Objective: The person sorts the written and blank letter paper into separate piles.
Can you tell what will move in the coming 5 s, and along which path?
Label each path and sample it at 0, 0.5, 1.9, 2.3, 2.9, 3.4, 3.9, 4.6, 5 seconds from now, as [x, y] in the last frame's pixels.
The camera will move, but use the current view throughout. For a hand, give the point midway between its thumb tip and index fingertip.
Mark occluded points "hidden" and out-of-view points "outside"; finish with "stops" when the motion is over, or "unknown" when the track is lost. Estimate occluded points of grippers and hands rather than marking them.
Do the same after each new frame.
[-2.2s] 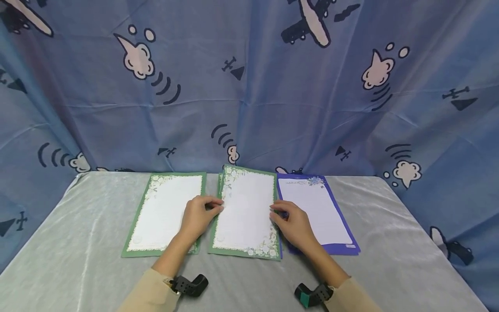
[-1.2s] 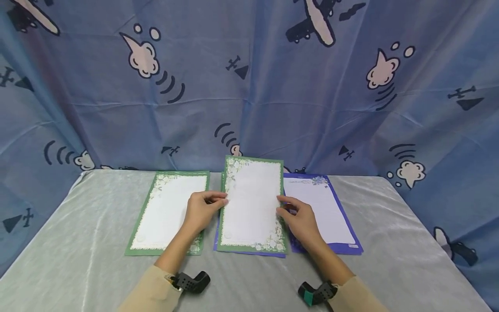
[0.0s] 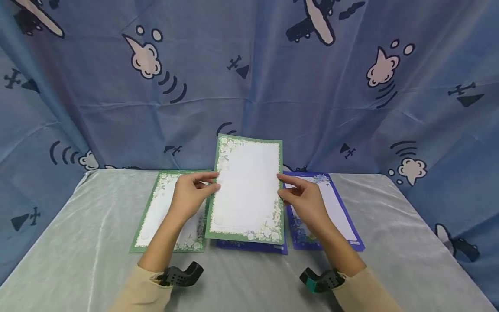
green-bordered letter paper: [248, 189] [226, 177] [181, 176] [178, 184] [177, 194] [178, 201] [178, 207] stops
left hand: [227, 180] [205, 168] [160, 163] [162, 171] [163, 180] [164, 188] [164, 195] stops
right hand: [286, 183] [266, 173] [221, 171] [218, 176] [216, 185] [215, 193] stops

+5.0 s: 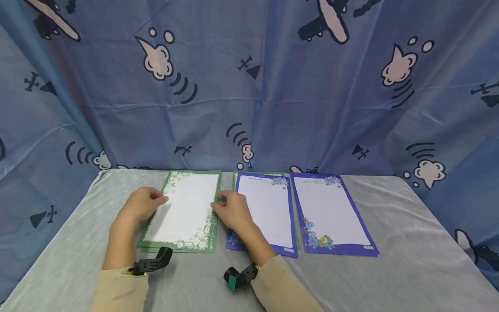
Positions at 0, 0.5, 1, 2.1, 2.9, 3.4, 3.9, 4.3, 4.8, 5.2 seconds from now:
right hand: [223, 197] [218, 197] [224, 192] [294, 197] [297, 202] [295, 205] [297, 204] stops

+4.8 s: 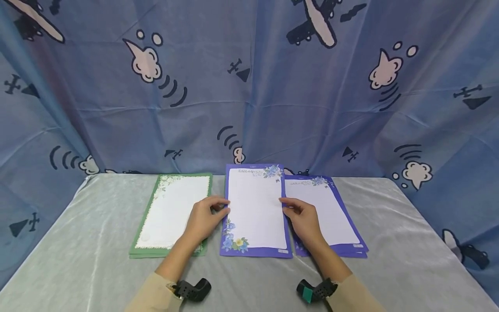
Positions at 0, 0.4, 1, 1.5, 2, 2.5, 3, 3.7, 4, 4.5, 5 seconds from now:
blue-bordered floral letter paper: [256, 210] [256, 209] [258, 209] [267, 201] [289, 185] [297, 181] [313, 189] [320, 203] [320, 208] [320, 215] [318, 217]
left hand: [238, 207] [238, 204] [243, 199] [252, 189] [271, 171] [270, 169] [286, 183] [299, 202] [304, 207] [302, 213] [301, 216]
right hand: [290, 204] [290, 203] [291, 197] [300, 190] [325, 177] [342, 172] [354, 175] [352, 186] [352, 190] [349, 196] [348, 201]

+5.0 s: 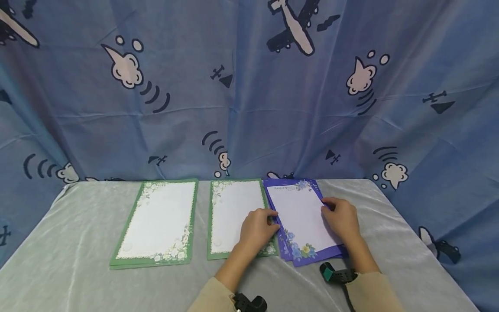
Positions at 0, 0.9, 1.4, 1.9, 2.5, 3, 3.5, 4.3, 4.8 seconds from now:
green-bordered letter paper: [240, 218] [240, 218] [240, 218] [240, 218] [240, 218] [238, 218] [239, 216] [243, 213] [245, 206]
left hand: [286, 219] [288, 218] [288, 220] [281, 213] [226, 203] [224, 208] [226, 211] [228, 207] [225, 200]
right hand: [331, 203] [334, 204] [334, 205] [332, 205] [333, 206] [317, 205] [275, 212] [280, 206] [283, 201]

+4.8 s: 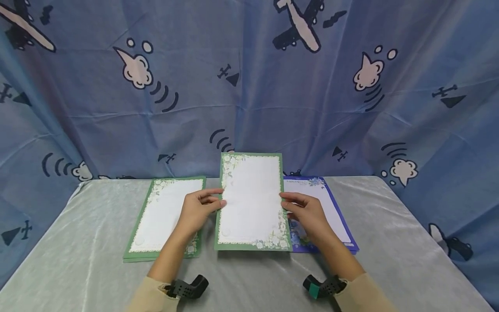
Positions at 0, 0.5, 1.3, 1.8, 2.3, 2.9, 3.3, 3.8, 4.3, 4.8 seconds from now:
green-bordered letter paper: [253, 201] [249, 193] [212, 182] [187, 177] [173, 180] [169, 192] [170, 200] [171, 207] [170, 213] [171, 216]
left hand: [233, 196] [227, 188] [188, 177] [162, 168] [148, 170] [147, 181] [152, 188] [154, 198] [155, 205] [157, 209]
right hand: [290, 198] [288, 191] [256, 178] [233, 172] [217, 175] [209, 188] [209, 195] [208, 202] [208, 207] [208, 208]

